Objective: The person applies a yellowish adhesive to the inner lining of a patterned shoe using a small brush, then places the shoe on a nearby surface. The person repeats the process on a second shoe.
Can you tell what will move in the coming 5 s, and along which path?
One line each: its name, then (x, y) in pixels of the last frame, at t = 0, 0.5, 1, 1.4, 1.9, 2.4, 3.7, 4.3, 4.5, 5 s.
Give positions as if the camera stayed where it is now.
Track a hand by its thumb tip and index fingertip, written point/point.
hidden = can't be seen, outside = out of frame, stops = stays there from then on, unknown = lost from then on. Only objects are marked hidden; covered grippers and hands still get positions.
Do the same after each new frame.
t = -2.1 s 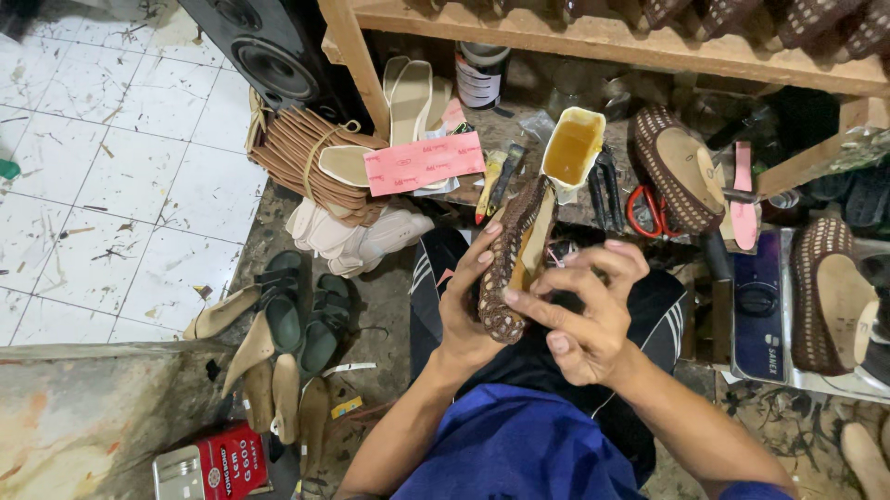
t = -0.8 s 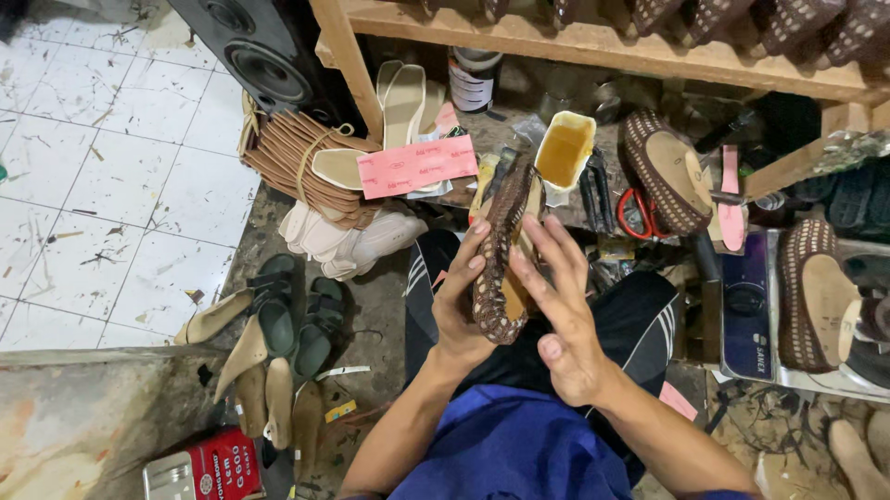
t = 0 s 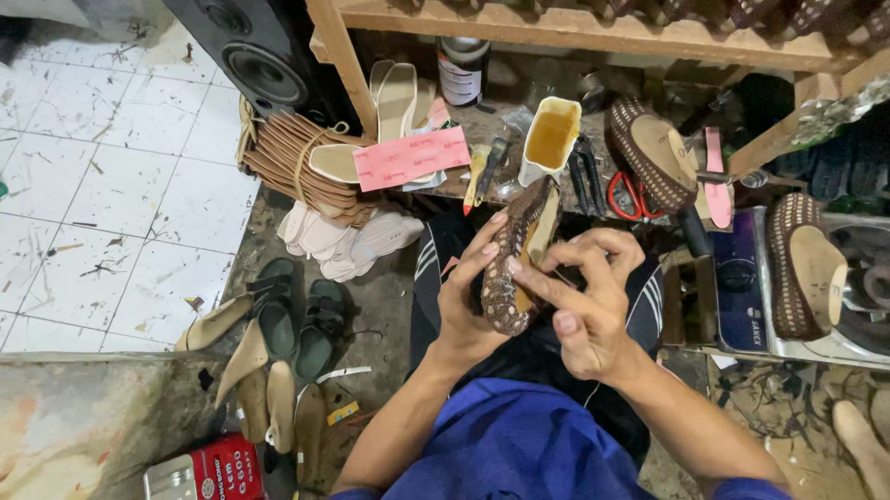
brown woven patterned shoe: (520, 257) (530, 271) (537, 277) (540, 284) (543, 280) (551, 279) (546, 294) (528, 286) (512, 297) (500, 282)
left hand: (542, 300)/(493, 249) (555, 314)/(506, 258) (560, 322)/(513, 259) (567, 335)/(528, 251) (566, 331)/(544, 234) (570, 332)/(554, 231) (545, 316)/(529, 209) (496, 259)/(500, 210) (461, 256)/(493, 216) (471, 272)/(474, 219)
right hand: (559, 320)/(518, 272) (569, 339)/(526, 289) (571, 351)/(531, 303) (572, 334)/(537, 292) (572, 316)/(544, 272) (579, 290)/(554, 251) (575, 266)/(557, 222) (597, 185)/(583, 159) (578, 164)/(557, 132) (574, 184)/(561, 174)

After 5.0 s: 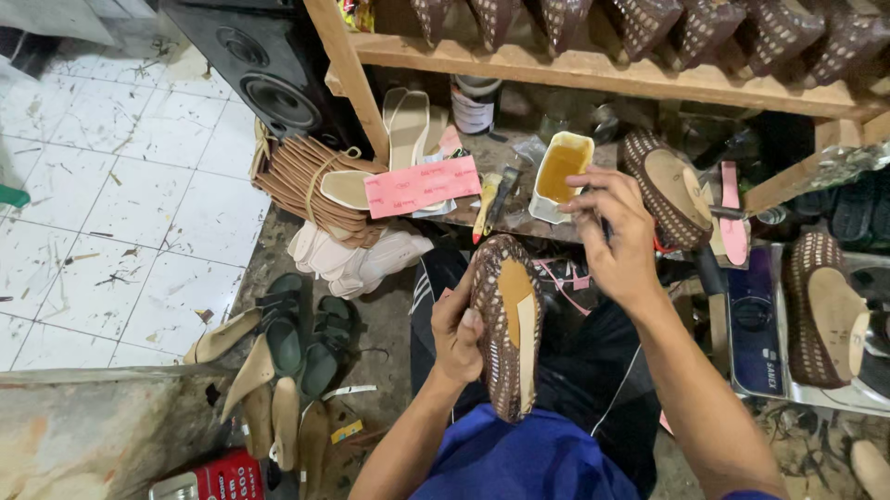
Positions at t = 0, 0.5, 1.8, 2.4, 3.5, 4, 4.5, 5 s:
brown woven patterned shoe: (505, 326) (515, 323) (516, 345) stops
left hand: (476, 318)/(481, 259) (505, 323)/(489, 264) (492, 317)/(501, 260) (486, 306)/(500, 259) (482, 305)/(499, 263) (492, 308)/(507, 264) stops
right hand: (583, 228)/(569, 216) (541, 318)/(531, 257) (544, 310)/(529, 260) (539, 323)/(524, 278) (540, 338)/(521, 301) (548, 323)/(527, 290) (547, 312)/(533, 279) (545, 295)/(525, 264)

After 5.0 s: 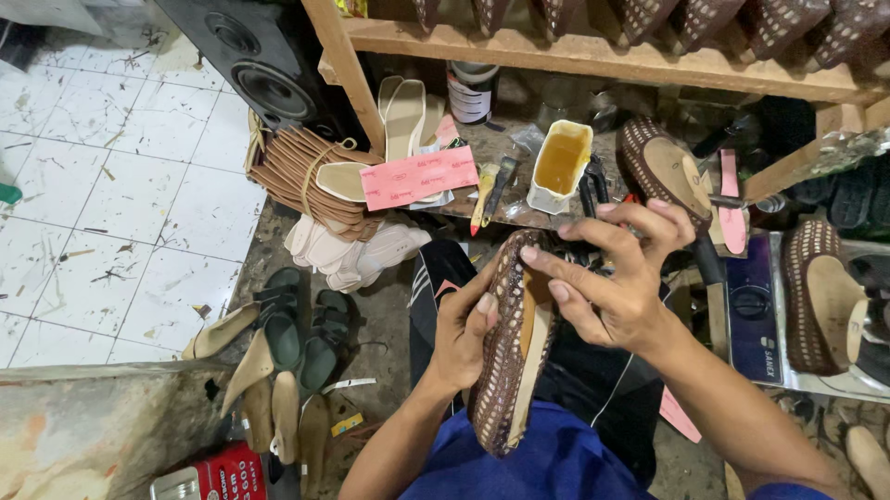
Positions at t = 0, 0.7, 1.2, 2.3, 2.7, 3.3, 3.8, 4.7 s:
brown woven patterned shoe: (513, 340) (473, 318) (505, 320) (505, 336) (505, 337) (500, 338) (501, 340) (473, 323)
left hand: (488, 302)/(506, 252) (430, 278)/(464, 265) (482, 294)/(478, 239) (486, 298)/(492, 246) (483, 295)/(491, 245) (483, 294)/(490, 244) (489, 301)/(493, 248) (429, 296)/(466, 270)
right hand: (543, 283)/(523, 253) (580, 200)/(558, 181) (570, 290)/(531, 243) (541, 321)/(519, 271) (536, 338)/(516, 291) (533, 334)/(510, 304) (541, 311)/(514, 280) (584, 192)/(565, 165)

